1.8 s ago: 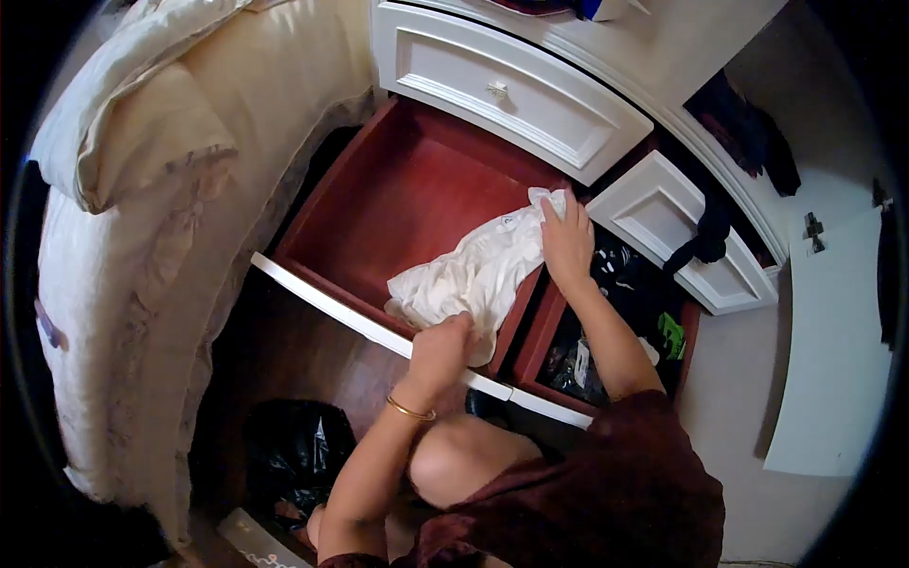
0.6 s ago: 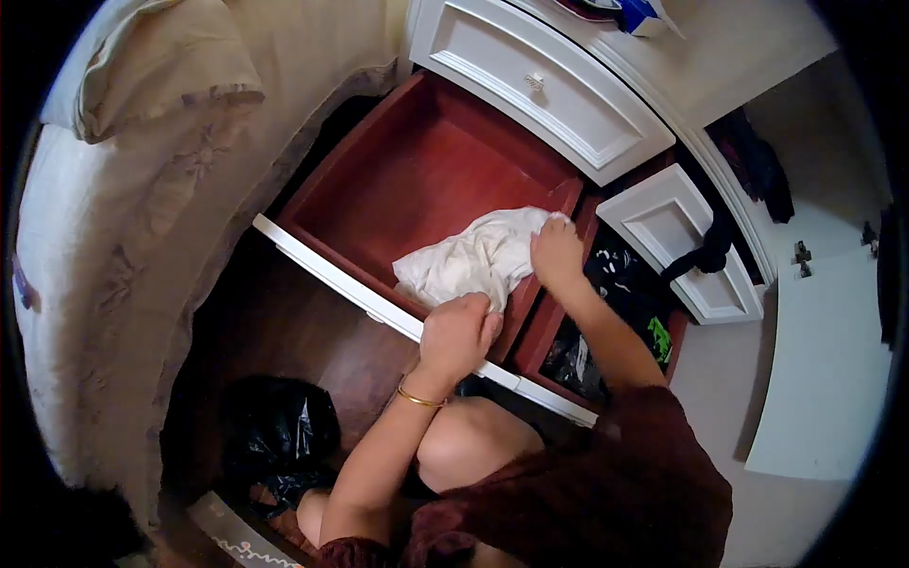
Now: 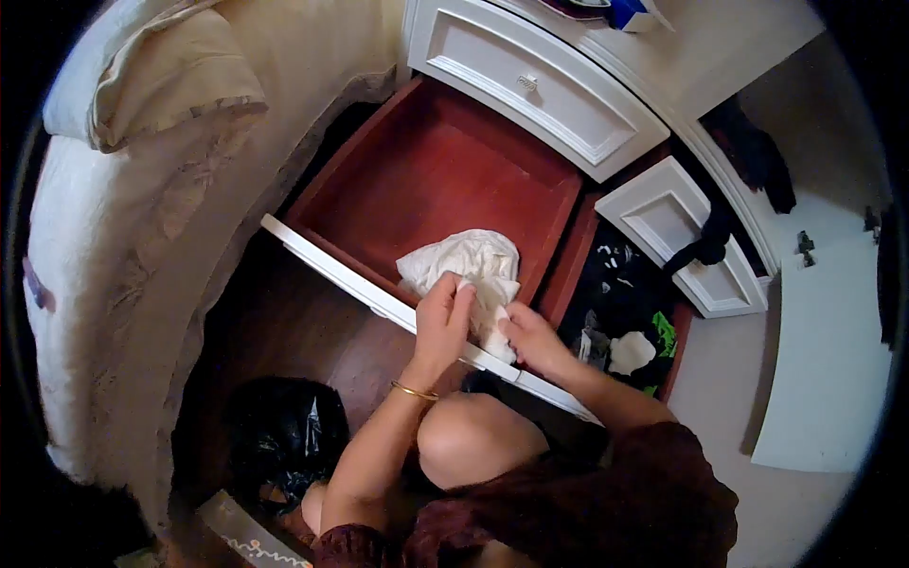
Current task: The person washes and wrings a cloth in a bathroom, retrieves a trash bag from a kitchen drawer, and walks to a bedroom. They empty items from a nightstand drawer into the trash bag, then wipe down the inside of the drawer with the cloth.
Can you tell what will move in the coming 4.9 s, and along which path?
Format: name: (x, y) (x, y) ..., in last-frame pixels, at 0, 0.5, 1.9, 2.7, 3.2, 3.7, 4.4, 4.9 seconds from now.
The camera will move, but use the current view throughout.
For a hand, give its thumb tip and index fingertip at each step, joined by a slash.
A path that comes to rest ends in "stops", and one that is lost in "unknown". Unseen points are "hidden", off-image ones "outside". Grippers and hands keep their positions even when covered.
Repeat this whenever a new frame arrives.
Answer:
white cloth: (469, 270) (461, 255) (430, 215) (408, 205) (412, 207) (417, 207) (432, 208) (413, 209)
left hand: (471, 289)/(466, 299) (347, 251)/(321, 225) (330, 252)/(288, 233) (374, 239)/(356, 196) (373, 235)/(366, 203) (370, 238)/(367, 218) stops
right hand: (499, 322)/(495, 324) (502, 284)/(490, 273) (337, 141)/(347, 138) (413, 114)/(401, 100) (415, 96)/(407, 76) (503, 124)/(503, 113) (529, 167)/(518, 165) (412, 103)/(421, 74)

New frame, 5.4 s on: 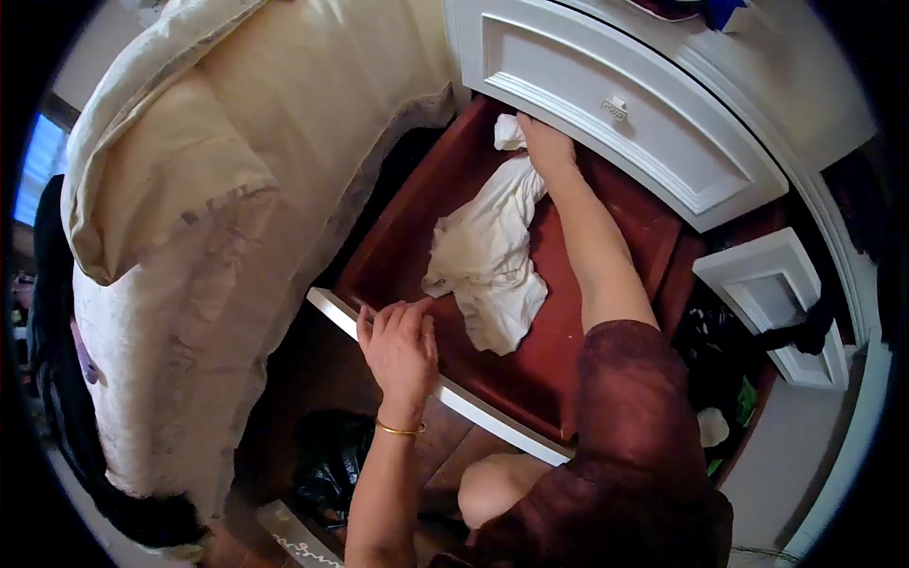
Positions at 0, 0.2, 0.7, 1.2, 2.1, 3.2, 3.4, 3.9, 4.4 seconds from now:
white cloth: (491, 253) (497, 254) (519, 263) (504, 244) (525, 255) (524, 279) (511, 300) (538, 272) (524, 293)
right hand: (532, 127)/(525, 108) (584, 165)/(578, 142) (601, 227)/(600, 210) (485, 163)/(493, 119) (566, 213)/(578, 188) (550, 335)/(579, 317) (506, 390)/(517, 391) (640, 247)/(642, 236) (574, 402)/(588, 393)

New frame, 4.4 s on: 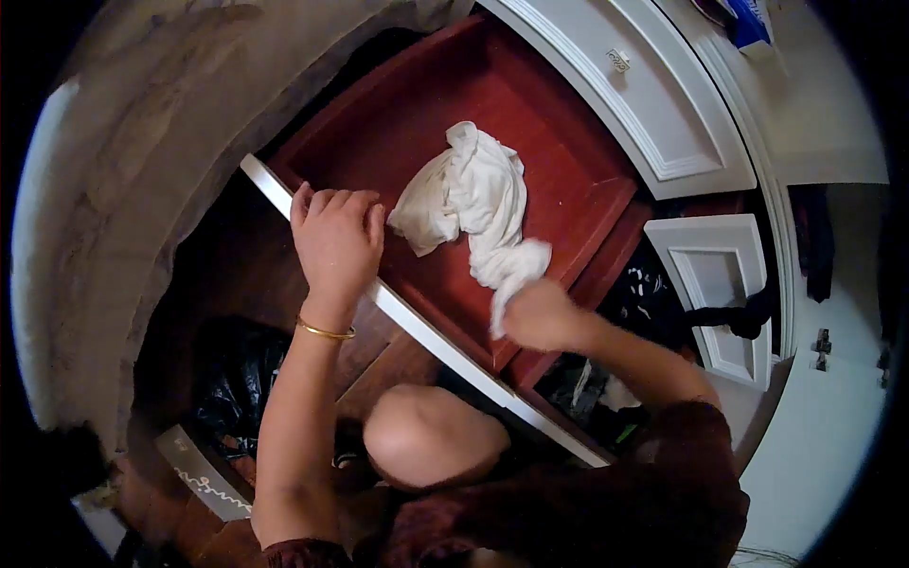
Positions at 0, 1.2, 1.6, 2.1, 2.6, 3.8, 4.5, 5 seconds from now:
white cloth: (476, 206) (452, 190) (453, 182) (446, 153) (456, 136) (429, 140) (449, 156) (458, 165)
left hand: (377, 204)/(372, 198) (378, 195)/(357, 148) (371, 191)/(332, 145) (361, 192)/(336, 142) (358, 210)/(343, 153) (361, 210)/(355, 157) (356, 216)/(355, 163) (363, 221)/(362, 172)
right hand: (511, 330)/(524, 324) (431, 290)/(433, 295) (376, 226)/(354, 239) (329, 135)/(327, 148) (439, 71)/(446, 68) (457, 53)/(451, 64) (367, 149)/(374, 144) (363, 189)/(366, 181)

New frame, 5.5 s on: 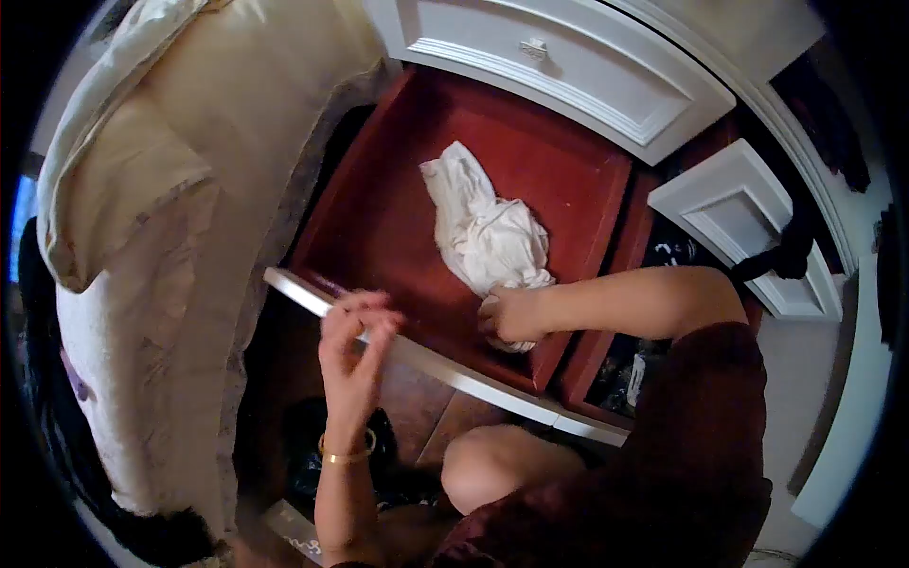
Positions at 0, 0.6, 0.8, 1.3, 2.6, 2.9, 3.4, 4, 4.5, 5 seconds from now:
white cloth: (490, 241) (482, 199) (459, 218) (458, 166) (461, 137) (485, 140) (556, 177) (541, 144) (470, 125) (387, 222)
left hand: (394, 332)/(396, 314) (458, 393)/(458, 360) (405, 276)/(383, 238) (404, 293)/(391, 279) (403, 293)/(390, 287) (402, 294)/(389, 288) (403, 302)/(389, 300) (406, 300)/(392, 296) (406, 296)/(393, 293) (409, 304)/(401, 310)
right hand: (517, 341)/(510, 338) (419, 212)/(449, 165) (420, 233)/(401, 225) (436, 139)/(431, 116) (439, 110)/(431, 99) (482, 113)/(470, 98) (580, 167)/(581, 153) (497, 113)/(498, 90) (404, 112)/(391, 100) (332, 279)/(304, 271)

